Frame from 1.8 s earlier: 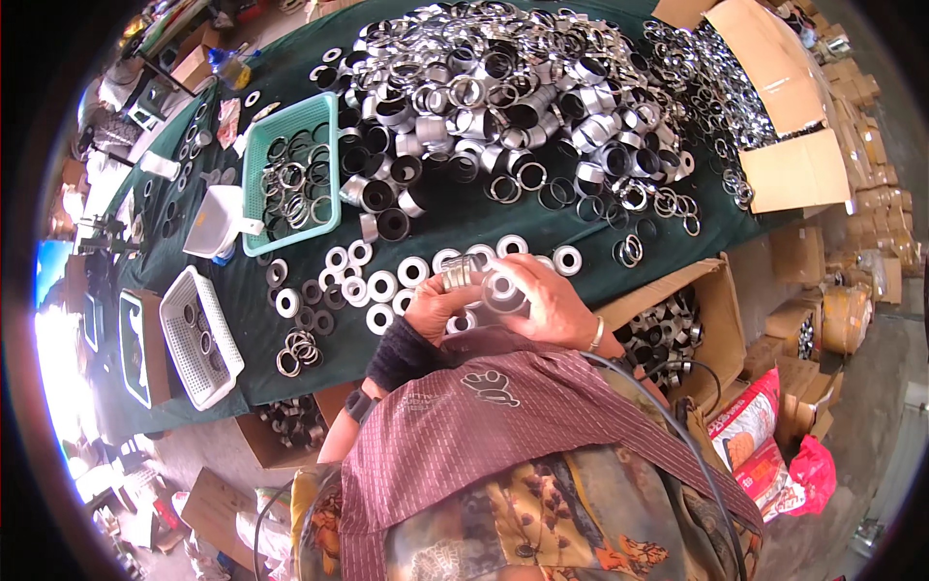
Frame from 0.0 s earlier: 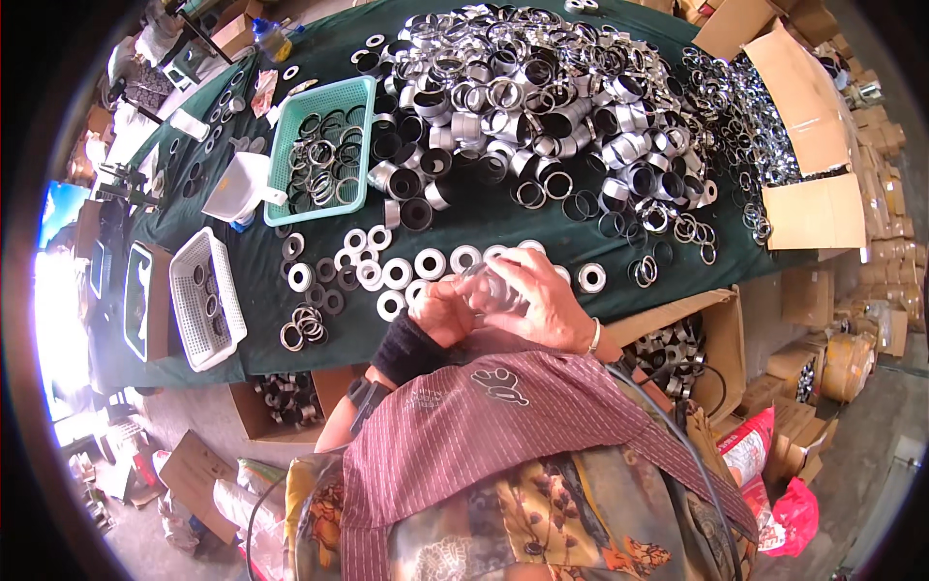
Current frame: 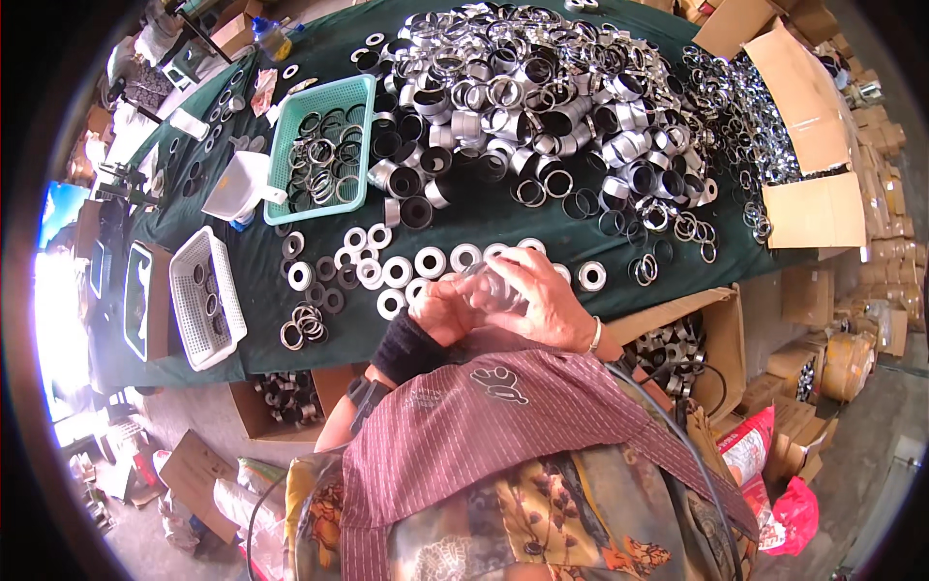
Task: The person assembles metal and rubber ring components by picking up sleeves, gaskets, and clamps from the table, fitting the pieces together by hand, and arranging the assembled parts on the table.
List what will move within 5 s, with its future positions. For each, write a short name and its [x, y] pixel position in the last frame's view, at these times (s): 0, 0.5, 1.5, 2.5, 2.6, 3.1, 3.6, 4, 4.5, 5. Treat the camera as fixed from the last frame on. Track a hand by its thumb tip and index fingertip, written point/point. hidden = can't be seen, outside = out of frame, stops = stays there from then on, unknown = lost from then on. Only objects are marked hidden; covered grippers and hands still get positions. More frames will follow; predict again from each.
small bunch of shiny metal rings: [469, 283] [449, 286] [460, 297] [475, 298] [479, 300] [463, 272] [462, 261] [440, 271] [438, 273] [472, 276]
silver sleeve with flat top: [559, 275] [556, 277] [554, 283] [583, 279] stops
silver sleeve with flat top: [531, 251] [531, 251] [531, 251] [531, 251] [531, 251] [531, 251] [531, 251] [530, 256] [531, 254] [553, 265]
thin shiny metal ring: [496, 288] [556, 276] hidden hidden hidden hidden hidden hidden hidden hidden
thin shiny metal ring: hidden hidden hidden [494, 293] [500, 292] [497, 272] [536, 253] [530, 255] hidden hidden
left hand: [466, 275]/[481, 287] [451, 286]/[466, 283] [456, 282]/[475, 288] [478, 308]/[485, 297] [481, 307]/[487, 294] [464, 271]/[479, 266] [471, 267]/[486, 264] [452, 275]/[466, 273] [443, 283]/[465, 277] [468, 321]/[489, 310]
right hand: [497, 320]/[496, 259] [555, 296]/[556, 264] [551, 297]/[555, 271] [489, 326]/[482, 266] [494, 323]/[482, 262] [500, 301]/[500, 243] [535, 275]/[536, 232] [536, 271]/[524, 241] [538, 271]/[528, 238] [498, 276]/[491, 251]

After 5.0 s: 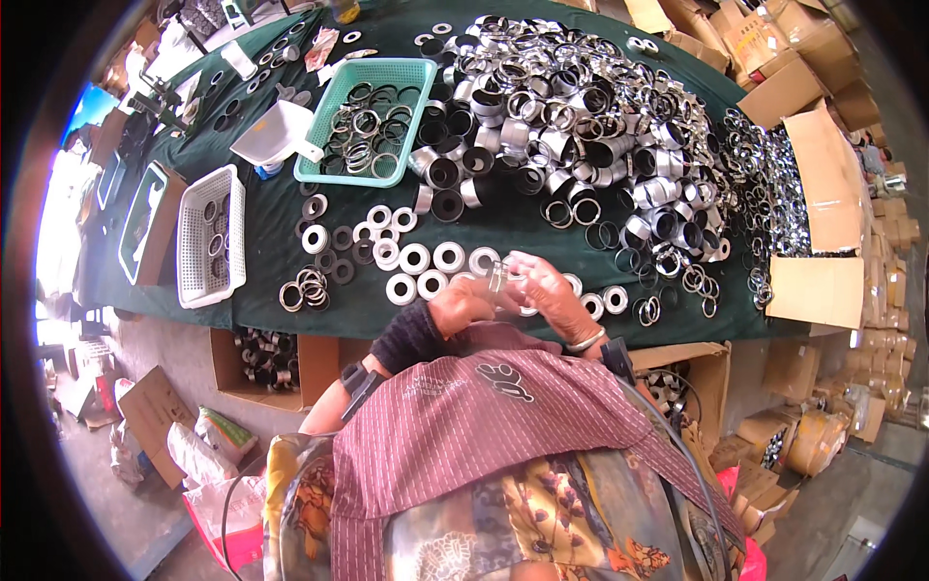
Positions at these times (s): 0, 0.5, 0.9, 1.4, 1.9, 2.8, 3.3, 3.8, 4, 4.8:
small bunch of shiny metal rings: [496, 277] [510, 277] [481, 276] [462, 275] [439, 283] [462, 291] [475, 297] [518, 272] hidden hidden
silver sleeve with flat top: [531, 299] [531, 299] [531, 299] [531, 299] [530, 299] [550, 314] [558, 316] stops
silver sleeve with flat top: [517, 268] [517, 268] [517, 268] [517, 268] [517, 268] [517, 268] [517, 268] [519, 273] [521, 271] [533, 284]
thin shiny metal ring: hidden [516, 277] [509, 287] [532, 293] [530, 298] hidden hidden hidden hidden hidden
left hand: [484, 319]/[507, 313] [496, 310]/[513, 296] [483, 286]/[495, 267] [474, 293]/[482, 274] [446, 298]/[453, 281] [443, 267]/[453, 290] [467, 283]/[486, 287] [437, 291]/[455, 284] [434, 291]/[448, 283] [434, 279]/[450, 275]
right hand: [521, 284]/[517, 259] [506, 303]/[517, 260] [507, 317]/[528, 260] [523, 315]/[531, 279] [522, 318]/[533, 288] [547, 324]/[562, 301] [475, 324]/[476, 273] [526, 292]/[520, 259] [521, 290]/[516, 258] [532, 299]/[534, 274]

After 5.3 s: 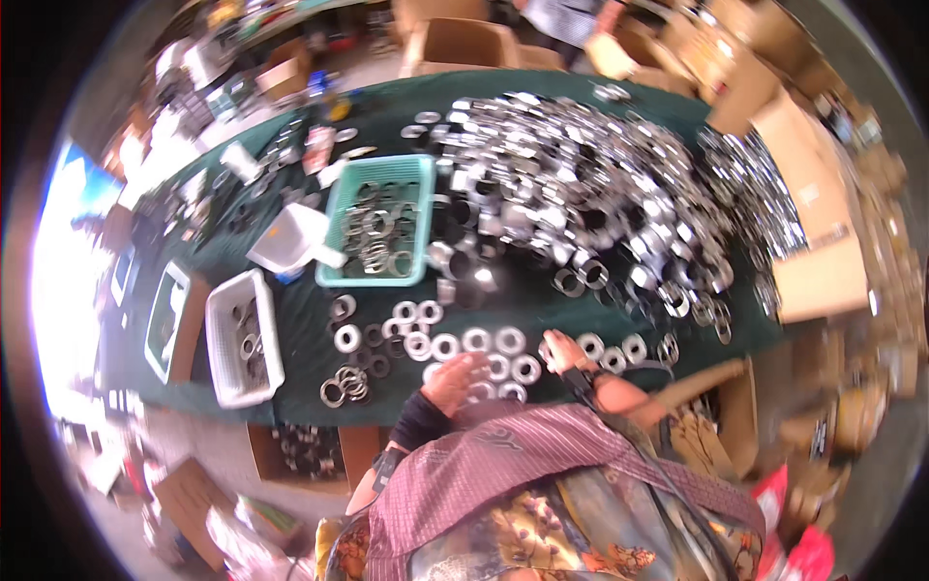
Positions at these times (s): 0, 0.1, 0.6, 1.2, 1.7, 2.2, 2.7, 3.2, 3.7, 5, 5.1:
stack of shiny metal rings: [668, 350] [668, 350] [668, 350] [657, 351] [671, 343] [666, 333] [636, 328] [633, 327] [627, 327] [520, 319] [521, 320]
silver sleeve with flat top: [552, 350] [548, 349] [573, 346] stops
left hand: [467, 362]/[481, 359] [467, 362]/[481, 357] [487, 356]/[498, 356] [491, 348]/[500, 349] stops
right hand: [549, 360]/[548, 342] [544, 353]/[546, 344] [574, 357]/[584, 339] [643, 361]/[645, 360] [673, 346]/[676, 342] [665, 340]/[672, 335] [632, 322]/[649, 326] [636, 328]/[646, 319] [628, 321]/[632, 319] [508, 344]/[521, 309] [507, 347]/[520, 311]

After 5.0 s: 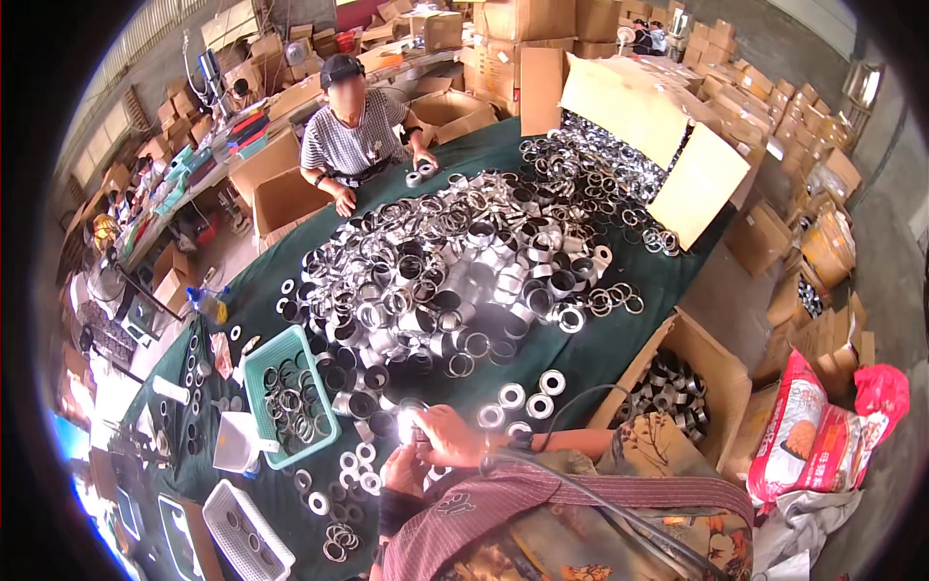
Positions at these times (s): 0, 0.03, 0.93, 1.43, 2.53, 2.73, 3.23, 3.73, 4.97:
stack of shiny metal rings: [411, 427] [412, 427] [404, 443] [400, 448] [428, 467] [426, 466] [429, 469] [429, 476] [417, 475]
left hand: [412, 445]/[420, 441] [411, 446]/[417, 441] [398, 454]/[405, 450] [416, 460]/[418, 446] [464, 493]/[460, 473] [466, 494]/[462, 477] [470, 500]/[463, 481] [452, 508]/[458, 479] [365, 461]/[433, 451]
right hand: [420, 449]/[411, 417] [419, 452]/[409, 419] [425, 458]/[414, 447] [428, 450]/[426, 420] [423, 487]/[412, 463] [424, 483]/[413, 465] [428, 489]/[407, 460] [431, 500]/[405, 450] [451, 504]/[415, 424]

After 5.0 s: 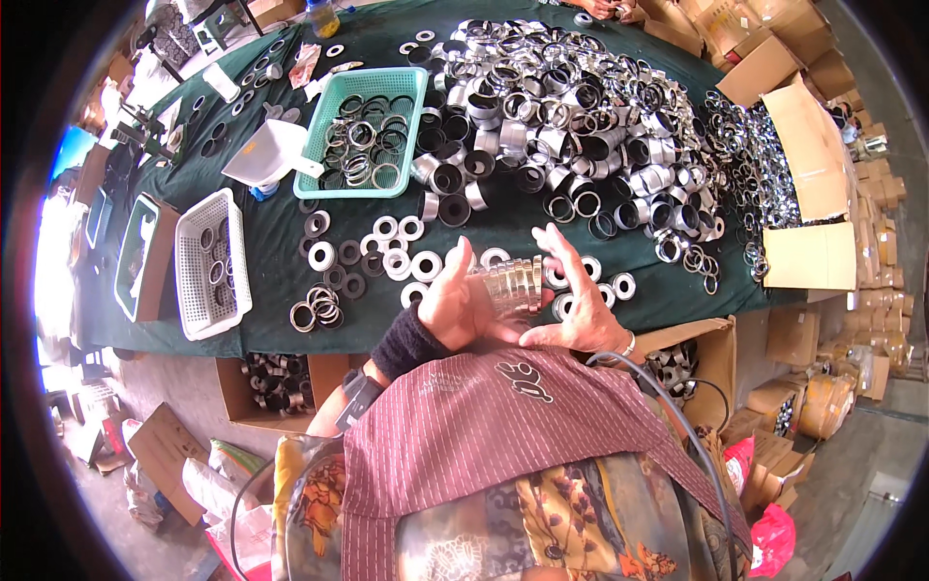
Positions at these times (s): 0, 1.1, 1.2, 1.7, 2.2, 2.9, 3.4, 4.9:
stack of shiny metal rings: [509, 286] [520, 291] [519, 292] [505, 289] [511, 277] [481, 274] [469, 288] [391, 300]
thin shiny metal ring: hidden hidden hidden hidden [538, 278] [538, 289] [516, 299] [519, 299]
left hand: [464, 236]/[538, 272] [526, 335]/[546, 304] [514, 335]/[541, 310] [529, 322]/[539, 302] [523, 316]/[535, 283] [502, 289]/[510, 278] [490, 304]/[495, 290] [406, 304]/[417, 297]
right hand: [525, 339]/[550, 232] [504, 315]/[503, 262] [502, 322]/[507, 253] [502, 325]/[504, 255] [530, 319]/[547, 249] [532, 321]/[552, 256] [519, 322]/[522, 265] [525, 308]/[522, 281]

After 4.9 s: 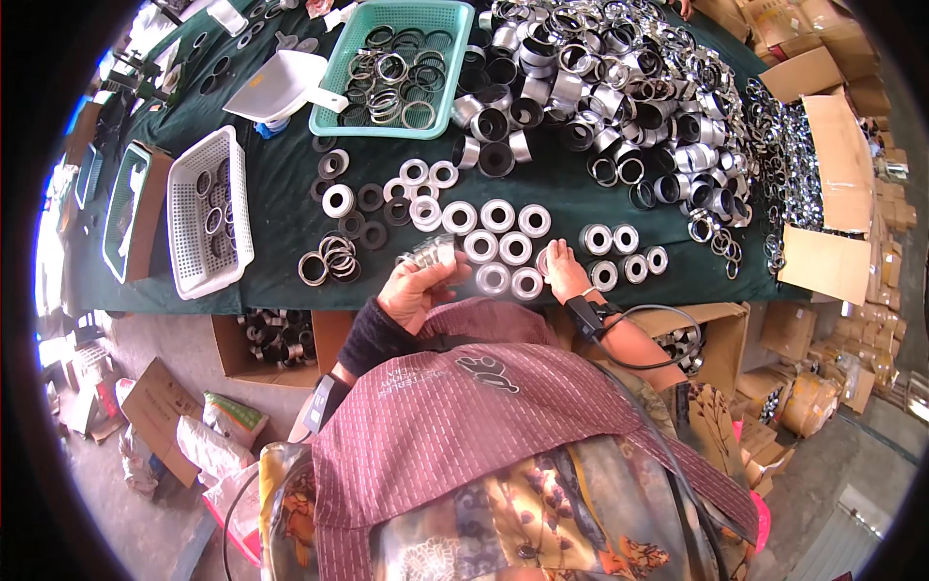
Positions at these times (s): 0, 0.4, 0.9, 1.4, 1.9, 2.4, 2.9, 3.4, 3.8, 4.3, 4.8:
stack of shiny metal rings: [430, 259] [463, 273] [466, 268] [441, 266] [445, 264] [435, 264] [432, 261] [437, 250] [437, 254] [444, 252] [452, 254]
silver sleeve with flat top: [550, 261] [573, 258] [576, 274] stops
silver sleeve with flat top: [527, 283] [527, 283] [527, 283] [527, 283] [527, 283] [527, 286] [529, 280] [528, 275] [560, 269] [577, 271] [577, 271]
thin shiny metal ring: hidden hidden [495, 268] [491, 282] [498, 284] [527, 285] hidden hidden hidden hidden hidden
left hand: [449, 264]/[459, 256] [447, 277]/[467, 262] [484, 298]/[490, 280] [463, 278]/[469, 260] [469, 278]/[475, 263] [451, 274]/[460, 262] [458, 282]/[465, 272] [465, 260]/[473, 250] [453, 258]/[465, 255] [458, 264]/[472, 258] [460, 269]/[475, 261]
right hand: [555, 270]/[555, 242] [573, 272]/[583, 240] [487, 290]/[486, 246] [491, 317]/[500, 245] [502, 310]/[495, 250] [527, 303]/[535, 268] [519, 287]/[523, 271] [522, 297]/[538, 257] [556, 276]/[570, 255] [508, 261]/[521, 231] [466, 295]/[474, 238]

